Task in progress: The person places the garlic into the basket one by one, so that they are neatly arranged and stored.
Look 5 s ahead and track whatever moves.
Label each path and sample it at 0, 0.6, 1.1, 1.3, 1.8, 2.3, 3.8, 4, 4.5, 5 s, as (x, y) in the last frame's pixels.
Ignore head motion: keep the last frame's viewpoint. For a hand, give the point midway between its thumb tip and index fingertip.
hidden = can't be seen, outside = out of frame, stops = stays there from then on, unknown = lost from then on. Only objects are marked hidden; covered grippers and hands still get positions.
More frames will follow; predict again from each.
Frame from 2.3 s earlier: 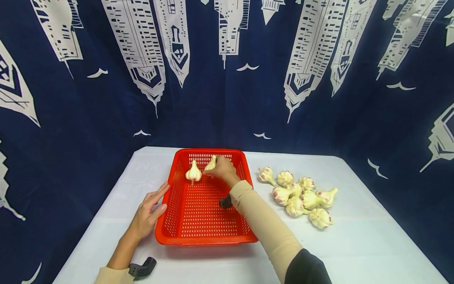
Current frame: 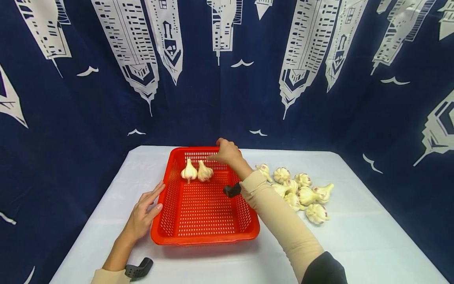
right hand: (217, 152) (226, 152) (239, 160) (246, 162) (268, 167) (285, 177) (298, 201) stops

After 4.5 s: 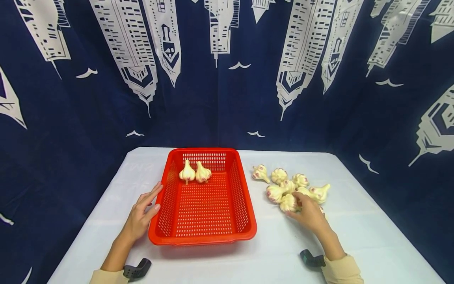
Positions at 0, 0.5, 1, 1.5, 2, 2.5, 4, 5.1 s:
white garlic bulb: (289, 204) (288, 203) (290, 199) (294, 193) (287, 189) (279, 184) (244, 161) (225, 152)
right hand: (295, 203) (295, 204) (297, 197) (297, 191) (289, 186) (280, 183) (249, 161) (229, 153)

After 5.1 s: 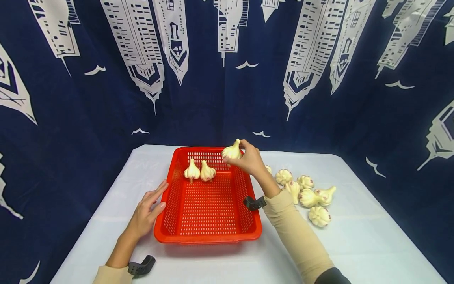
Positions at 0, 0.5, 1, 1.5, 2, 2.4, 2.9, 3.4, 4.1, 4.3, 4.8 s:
white garlic bulb: (232, 152) (225, 150) (227, 150) (229, 152) (226, 155) (223, 158) (221, 164) (221, 167) stops
right hand: (235, 153) (227, 151) (230, 151) (232, 154) (231, 155) (226, 158) (225, 165) (226, 170) (228, 169) (229, 167) (234, 158)

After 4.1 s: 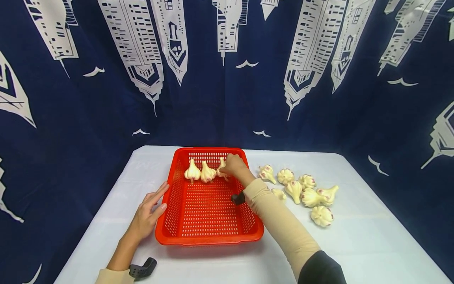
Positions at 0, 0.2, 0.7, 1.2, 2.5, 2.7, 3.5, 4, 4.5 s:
right hand: (229, 169) (230, 167) (235, 158) (239, 159) (258, 168) (264, 171) (282, 182) (282, 190) (281, 197)

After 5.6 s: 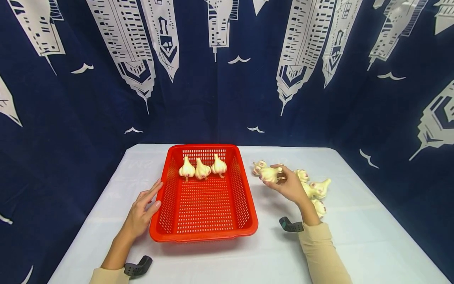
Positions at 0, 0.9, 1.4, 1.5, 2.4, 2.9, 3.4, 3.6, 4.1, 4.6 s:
white garlic bulb: (270, 175) (254, 160) (241, 158) (238, 157) (215, 153) (202, 149) (193, 158) (189, 164) (184, 179) (182, 178)
right hand: (273, 175) (259, 161) (247, 161) (244, 160) (221, 153) (208, 148) (199, 158) (195, 163) (192, 177) (190, 177)

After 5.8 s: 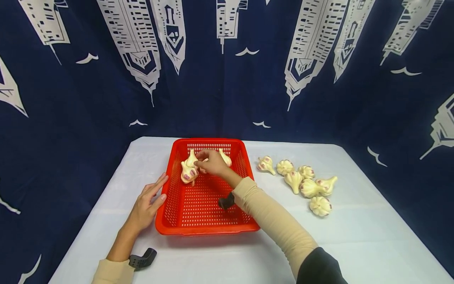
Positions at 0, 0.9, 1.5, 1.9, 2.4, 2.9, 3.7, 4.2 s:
right hand: (200, 160) (206, 147) (231, 138) (244, 139) (257, 143) (268, 150) (269, 161) (267, 164)

